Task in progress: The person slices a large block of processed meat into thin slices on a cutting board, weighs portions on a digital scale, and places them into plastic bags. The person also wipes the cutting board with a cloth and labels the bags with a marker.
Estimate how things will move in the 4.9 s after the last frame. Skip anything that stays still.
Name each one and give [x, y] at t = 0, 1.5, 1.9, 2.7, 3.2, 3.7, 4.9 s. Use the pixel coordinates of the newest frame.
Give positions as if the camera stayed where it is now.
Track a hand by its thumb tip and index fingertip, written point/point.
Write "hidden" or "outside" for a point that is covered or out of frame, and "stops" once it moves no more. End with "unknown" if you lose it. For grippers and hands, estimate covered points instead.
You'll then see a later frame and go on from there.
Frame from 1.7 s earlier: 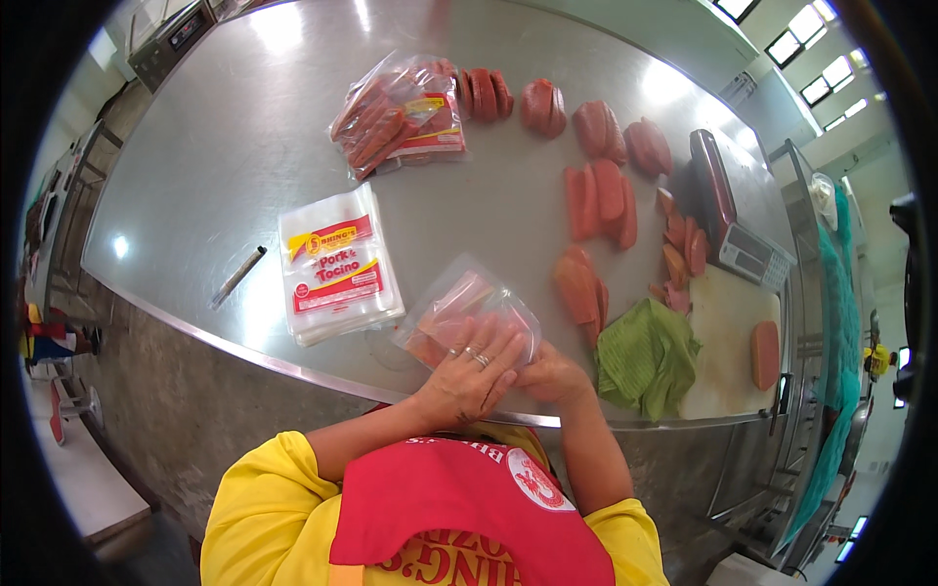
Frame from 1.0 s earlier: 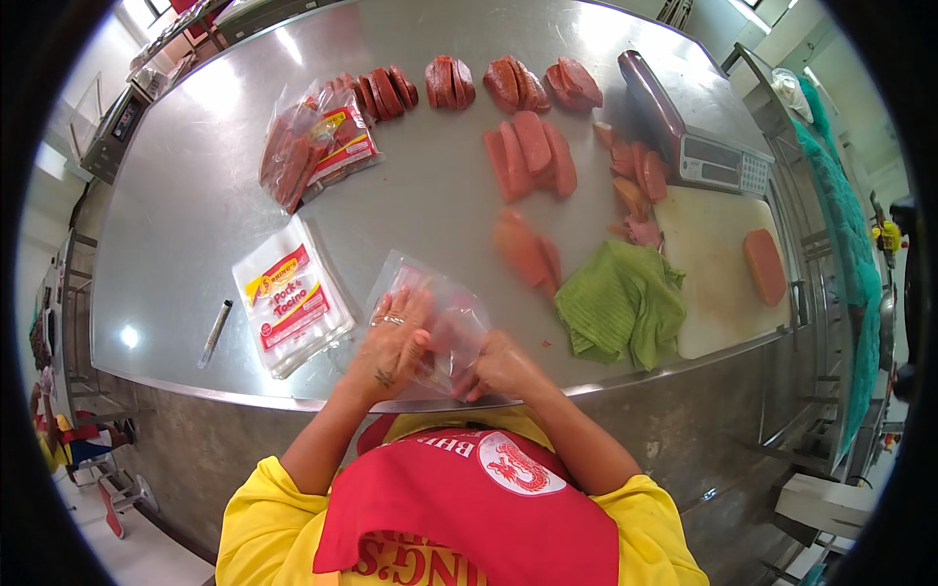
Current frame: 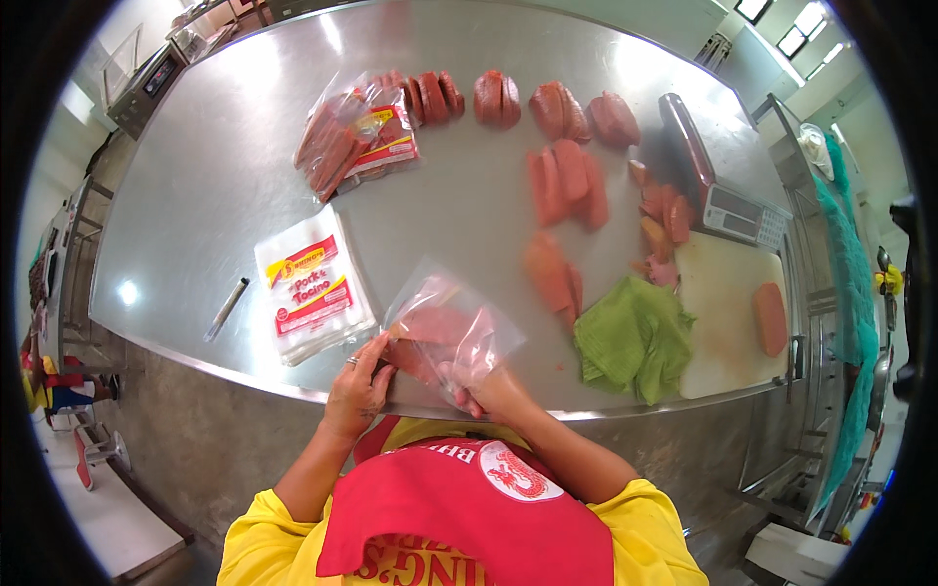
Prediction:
long pink meat slice: [548, 272] [548, 272] [548, 272] [548, 272] [545, 277] [603, 321] [494, 360]
left hand: [390, 370]/[385, 335] [496, 377]/[486, 337] [493, 379]/[488, 339] [484, 374]/[482, 334] [482, 374]/[475, 322] [489, 369]/[483, 323] [479, 353]/[484, 315]
right hand: [439, 366]/[445, 372] [485, 375]/[480, 351] [476, 381]/[471, 362] [481, 383]/[479, 372] [560, 314]/[571, 305] [629, 338]/[627, 321] [495, 360]/[486, 347]

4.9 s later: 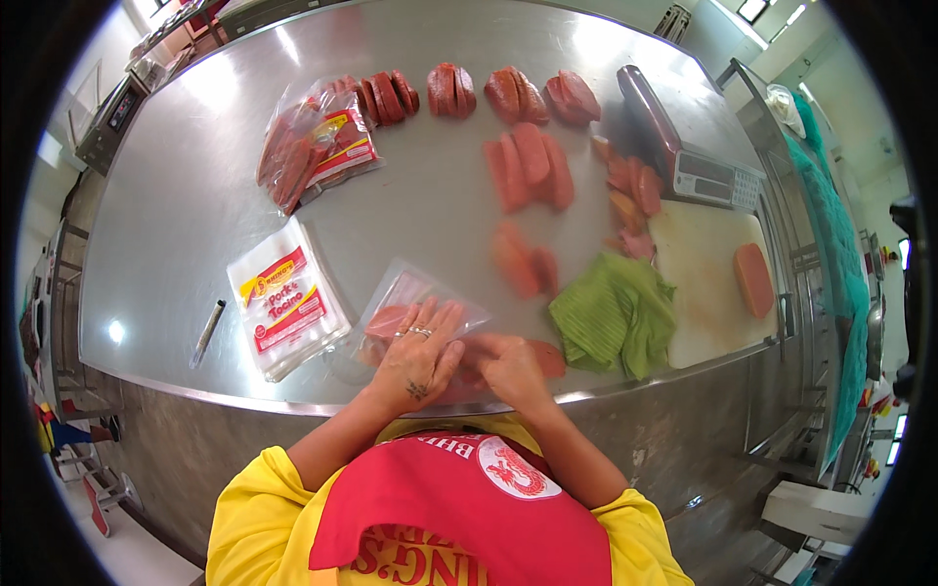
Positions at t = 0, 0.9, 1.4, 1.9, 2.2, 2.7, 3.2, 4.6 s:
orange-pink meat slice: [514, 261] [509, 254] [542, 329] [461, 328] [442, 323] hidden hidden [558, 296]
left hand: [455, 346]/[456, 309] [473, 379]/[453, 315] [462, 359]/[455, 318] [471, 361]/[471, 323] [470, 362]/[470, 324] [415, 310]/[420, 284] [400, 318]/[405, 291] [382, 330]/[384, 304]
right hand: [473, 352]/[463, 340] [503, 290]/[515, 279] [560, 329]/[551, 322] [470, 342]/[460, 318] [464, 324]/[452, 314] [439, 314]/[427, 311] [474, 342]/[471, 341] [567, 320]/[578, 300]

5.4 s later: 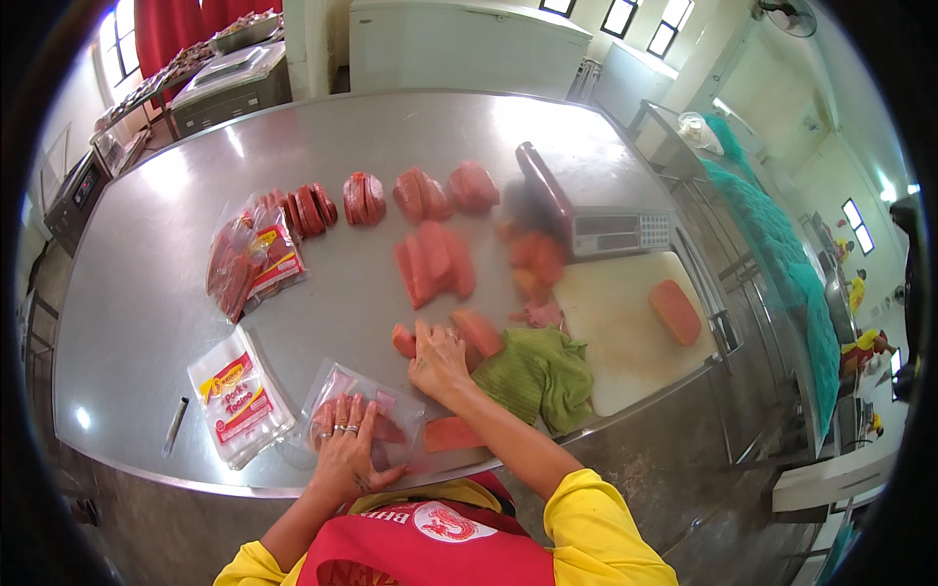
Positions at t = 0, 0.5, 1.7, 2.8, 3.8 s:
oblong pink meat slice: [413, 346] [448, 424] [604, 188] [650, 167] [657, 170]
oblong red meat slice: hidden hidden [498, 259] [575, 192] [584, 191]
left hand: [403, 467]/[370, 405] [379, 435]/[375, 408] [508, 243]/[493, 244] [564, 161]/[541, 156] [598, 192]/[554, 160]
right hand: [416, 357]/[422, 327] [454, 433]/[450, 419] [659, 189]/[659, 182] [648, 175]/[645, 172] [658, 183]/[653, 177]

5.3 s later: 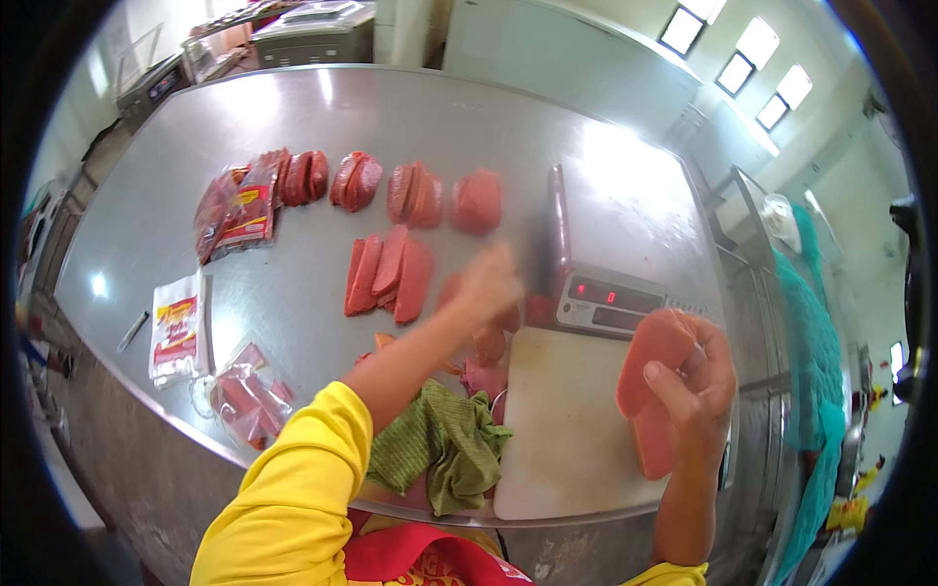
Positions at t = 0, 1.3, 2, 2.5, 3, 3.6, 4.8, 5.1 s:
clear plastic bag with meat slices: [252, 397] [240, 383] [230, 378] [235, 383] [247, 391] [241, 388] [248, 387] [235, 382]
flat pink meat slice: hidden [305, 442] [305, 442] [305, 442] [305, 442] [305, 442] [308, 444] [312, 465]
oblong pink meat slice: [654, 360] [313, 456] [274, 412] [264, 393] [266, 396] hidden hidden hidden
left hand: [521, 281]/[501, 261] [277, 435]/[278, 402] [268, 448]/[271, 414] [251, 444]/[249, 403] [222, 420]/[226, 376] [224, 424]/[220, 376] [230, 422]/[243, 380] [252, 454]/[254, 383]
right hand: [650, 364]/[674, 311] [315, 478]/[333, 447] [282, 440]/[292, 410] [264, 419]/[293, 387] [262, 434]/[286, 409] [255, 418]/[276, 380] [327, 462]/[340, 440] [329, 483]/[347, 466]

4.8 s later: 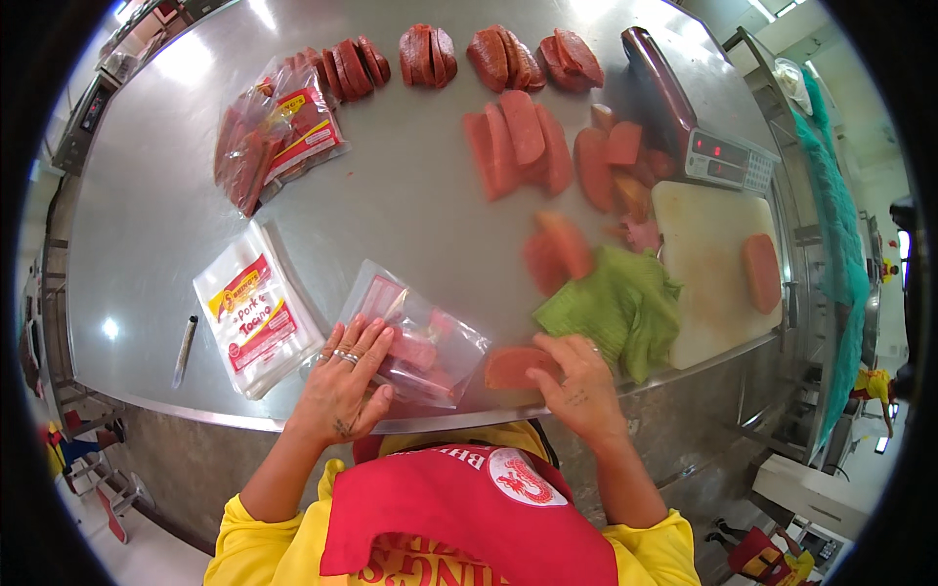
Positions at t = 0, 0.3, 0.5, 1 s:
flat pink meat slice: [523, 368] [521, 389] [499, 388] [486, 376]
left hand: [388, 391]/[385, 332] [441, 415]/[411, 328] [433, 392]/[425, 337] [398, 360]/[390, 319]
right hand: [526, 378]/[533, 347] [523, 401]/[538, 373] [512, 396]/[508, 382] [499, 385]/[478, 354]

